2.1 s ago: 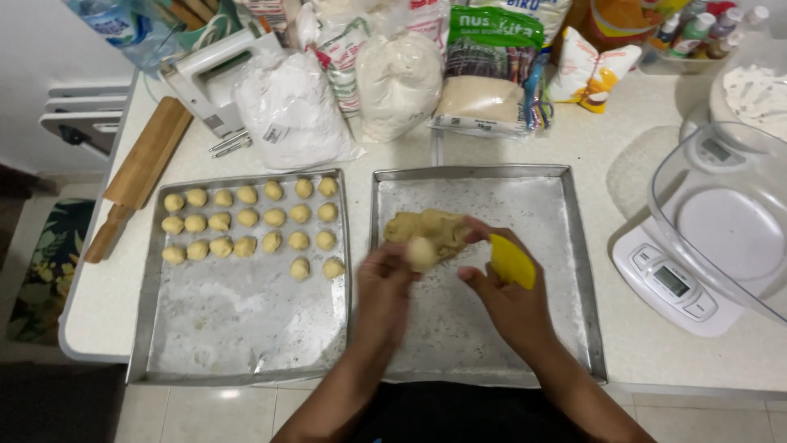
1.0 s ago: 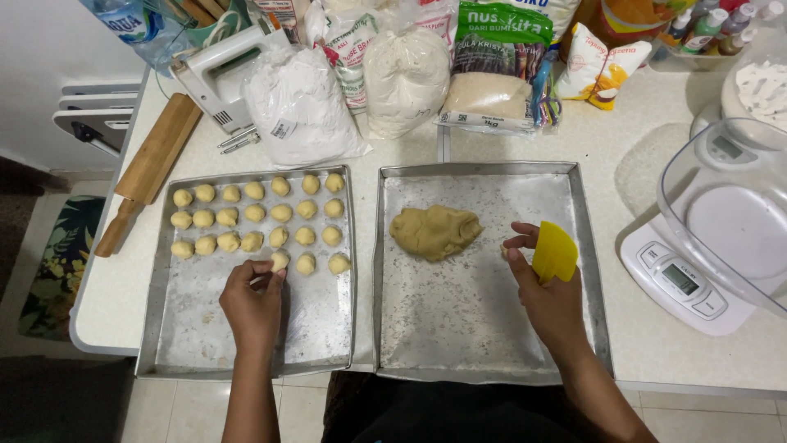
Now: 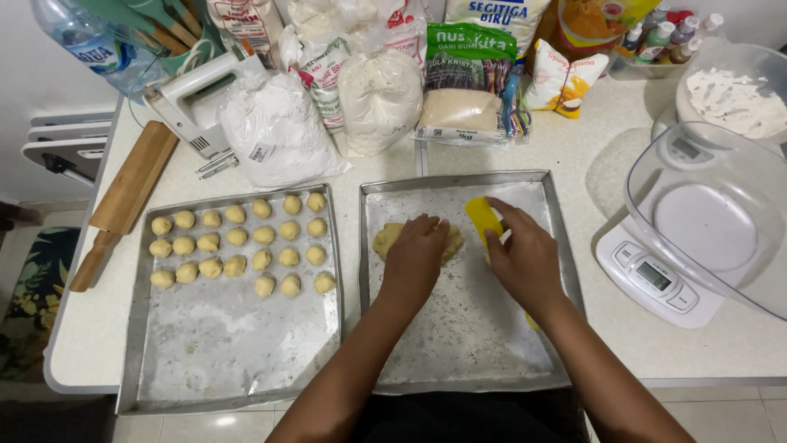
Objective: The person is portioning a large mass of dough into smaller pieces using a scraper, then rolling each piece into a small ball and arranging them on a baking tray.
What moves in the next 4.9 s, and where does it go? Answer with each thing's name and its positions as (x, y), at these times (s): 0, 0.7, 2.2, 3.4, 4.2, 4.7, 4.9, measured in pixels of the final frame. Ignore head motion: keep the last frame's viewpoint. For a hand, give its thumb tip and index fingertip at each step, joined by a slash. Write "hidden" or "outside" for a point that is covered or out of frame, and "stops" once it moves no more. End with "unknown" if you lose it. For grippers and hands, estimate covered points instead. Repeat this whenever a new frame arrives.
large mass of dough: (416, 240) (411, 237) (431, 238) (485, 316) (494, 287) (501, 265) (503, 257)
yellow plastic spatula: (499, 249) (467, 245) (526, 264) hidden hidden hidden (531, 259)
left hand: (443, 245)/(445, 224) (447, 247)/(449, 238) (441, 278)/(427, 213) (503, 344)/(513, 304) (497, 348)/(507, 304) (492, 309)/(483, 282) (495, 304)/(473, 272)
right hand: (488, 228)/(488, 202) (461, 232)/(456, 228) (518, 239)/(527, 226) (455, 270)/(455, 244) (554, 211)/(492, 193) (491, 199)/(501, 218) (509, 182)/(515, 206)

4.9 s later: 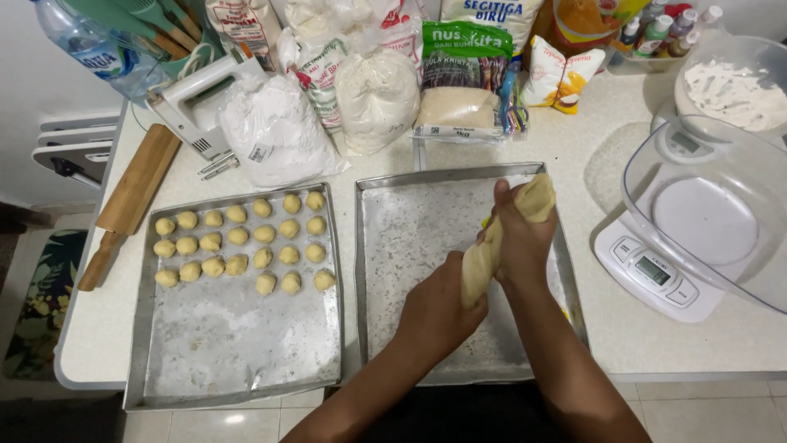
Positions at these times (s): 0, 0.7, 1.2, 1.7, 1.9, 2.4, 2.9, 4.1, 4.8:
large mass of dough: (492, 252) (495, 280) (493, 257) (472, 279) (460, 272) (431, 267) (442, 259) (426, 258) (427, 254)
yellow plastic spatula: (523, 255) (523, 255) (523, 255) (523, 255) (523, 255) (523, 255) (522, 263) (474, 237) (466, 223)
left hand: (489, 301)/(468, 269) (512, 326)/(509, 317) (479, 287)/(465, 268) (462, 284)/(488, 294) (474, 300)/(460, 284) (441, 288)/(415, 267) (462, 261)/(455, 225) (469, 250)/(462, 239) (469, 249)/(462, 239)
right hand: (502, 180)/(508, 203) (524, 234)/(500, 232) (528, 193)/(516, 214) (505, 195)/(490, 192) (483, 178)/(472, 210) (437, 225)/(444, 225) (514, 224)/(523, 213) (475, 230)/(471, 230) (465, 216)/(458, 216)

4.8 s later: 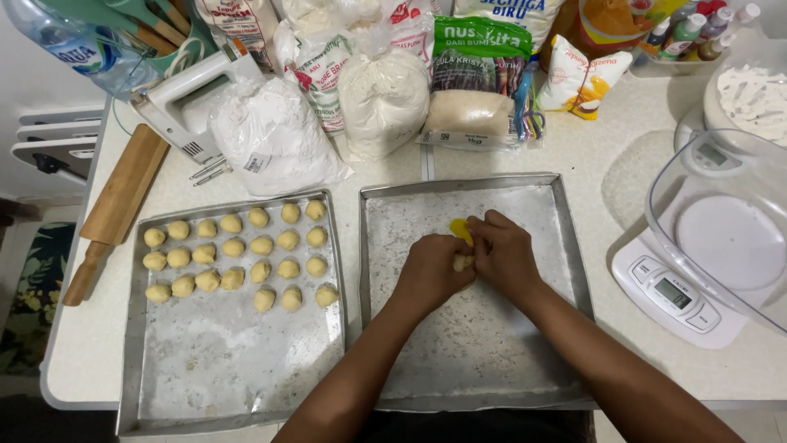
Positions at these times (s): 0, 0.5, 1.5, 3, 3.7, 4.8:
large mass of dough: (433, 273) (434, 285) (439, 286) (434, 287) (417, 300) (417, 300)
yellow plastic spatula: (477, 246) (490, 266) (537, 277) stops
small irregular piece of dough: hidden hidden (485, 259) (522, 257) (501, 278) (492, 271)
left hand: (478, 269)/(470, 257) (479, 266)/(467, 256) (472, 269)/(468, 256) (495, 271)/(478, 232) (494, 271)/(494, 262) (477, 260)/(475, 266)
right hand: (473, 231)/(466, 230) (481, 246)/(475, 247) (494, 267)/(478, 238) (519, 250)/(517, 235) (496, 265)/(495, 253) (481, 276)/(486, 250)

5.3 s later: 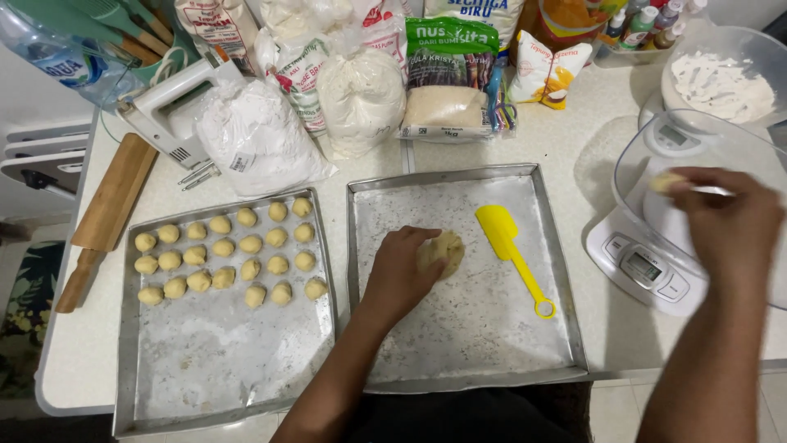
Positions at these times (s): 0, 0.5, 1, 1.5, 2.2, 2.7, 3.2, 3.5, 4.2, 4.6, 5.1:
large mass of dough: (428, 263) (429, 262) (429, 262) (429, 261) (429, 261) (414, 272) (406, 272) stops
yellow plastic spatula: (514, 255) (514, 255) (514, 255) (514, 255) (514, 255) (514, 250) (491, 238) (477, 243) (497, 255) (504, 264) (507, 259)
small irregular piece of dough: (665, 183) (685, 197) (705, 212) stops
left hand: (448, 259)/(443, 233) (447, 257)/(440, 235) (444, 256)/(440, 237) (442, 253)/(439, 236) (443, 251)/(440, 235) (465, 251)/(444, 235) (455, 246)/(449, 240) (452, 249)/(451, 240) (444, 241)/(439, 233) stops
right hand: (657, 187)/(666, 176) (638, 194)/(637, 174) (500, 254)/(492, 244) (499, 259)/(492, 250) (617, 198)/(614, 187) (503, 240)/(516, 223) (477, 217)/(475, 199) (465, 232)/(457, 227) (491, 242)/(483, 232) (485, 235)/(469, 209) (559, 188)/(552, 178)

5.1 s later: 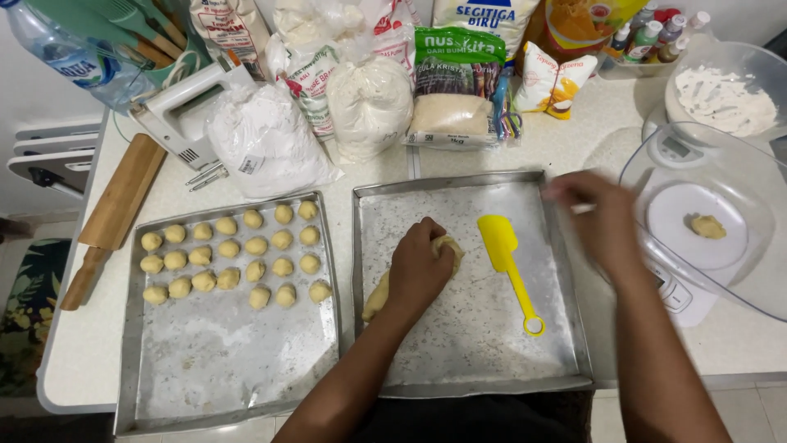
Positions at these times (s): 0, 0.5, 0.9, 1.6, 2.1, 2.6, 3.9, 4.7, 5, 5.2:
large mass of dough: (409, 278) (408, 279) (420, 284) (420, 284) (420, 284) (420, 284) (420, 284) (420, 284) (420, 284) (430, 272)
small irregular piece of dough: (706, 226) (706, 224) (566, 222) (477, 255) (546, 234) (706, 225) stops
left hand: (446, 247)/(444, 240) (449, 247)/(447, 236) (480, 242)/(471, 222) (460, 241)/(464, 245) (462, 250)/(466, 233) (426, 266)/(424, 247) (432, 265)/(434, 258) (431, 264)/(431, 260) (434, 264)/(434, 258) (449, 280)/(432, 244)
right hand: (562, 197)/(555, 187) (689, 227)/(708, 217) (568, 226)/(576, 216) (475, 259)/(471, 241) (554, 242)/(557, 223) (703, 221)/(727, 206) (494, 268)/(485, 259) (552, 231)/(557, 217) (717, 208)/(732, 192) (701, 228)/(715, 216)

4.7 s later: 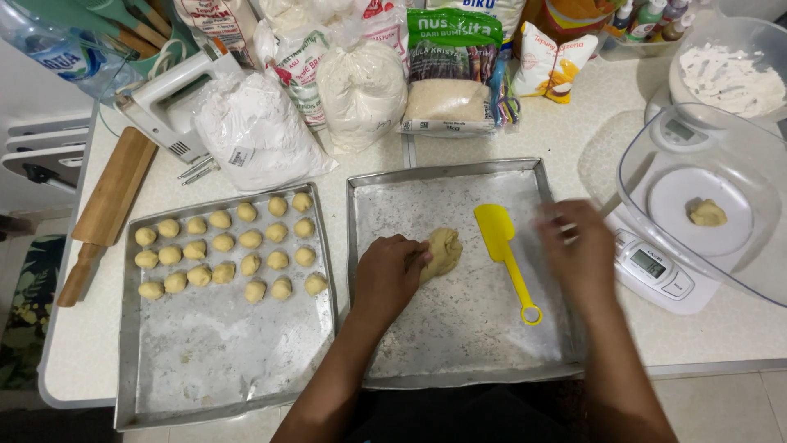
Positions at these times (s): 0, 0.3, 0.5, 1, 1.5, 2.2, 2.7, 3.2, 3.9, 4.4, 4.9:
large mass of dough: (425, 263) (425, 263) (423, 261) (408, 263) (397, 224) (391, 227) stops
yellow plastic spatula: (508, 255) (508, 255) (508, 255) (508, 255) (508, 255) (500, 250) (500, 246) (485, 249) (506, 260) (516, 264) (516, 264)
small irregular piece of dough: (706, 213) (706, 213) (705, 212) (503, 249) (469, 275) (465, 248) (465, 243) (464, 243) (459, 246) (568, 205) (705, 206)
left hand: (426, 255)/(426, 251) (429, 255)/(429, 249) (445, 271)/(428, 235) (398, 239)/(393, 202) (371, 229)/(380, 192) (467, 255)/(468, 246) (468, 250)/(467, 249) (470, 251)/(467, 250) (463, 249)/(466, 241) (478, 270)/(471, 212) (392, 237)/(397, 212)
right hand: (550, 220)/(555, 206) (721, 194)/(738, 177) (704, 214)/(720, 201) (509, 260)/(506, 235) (476, 278)/(466, 265) (494, 243)/(504, 216) (489, 229)/(498, 204) (484, 238)/(483, 227) (496, 242)/(503, 225) (584, 205)/(585, 187) (701, 172)/(706, 168)

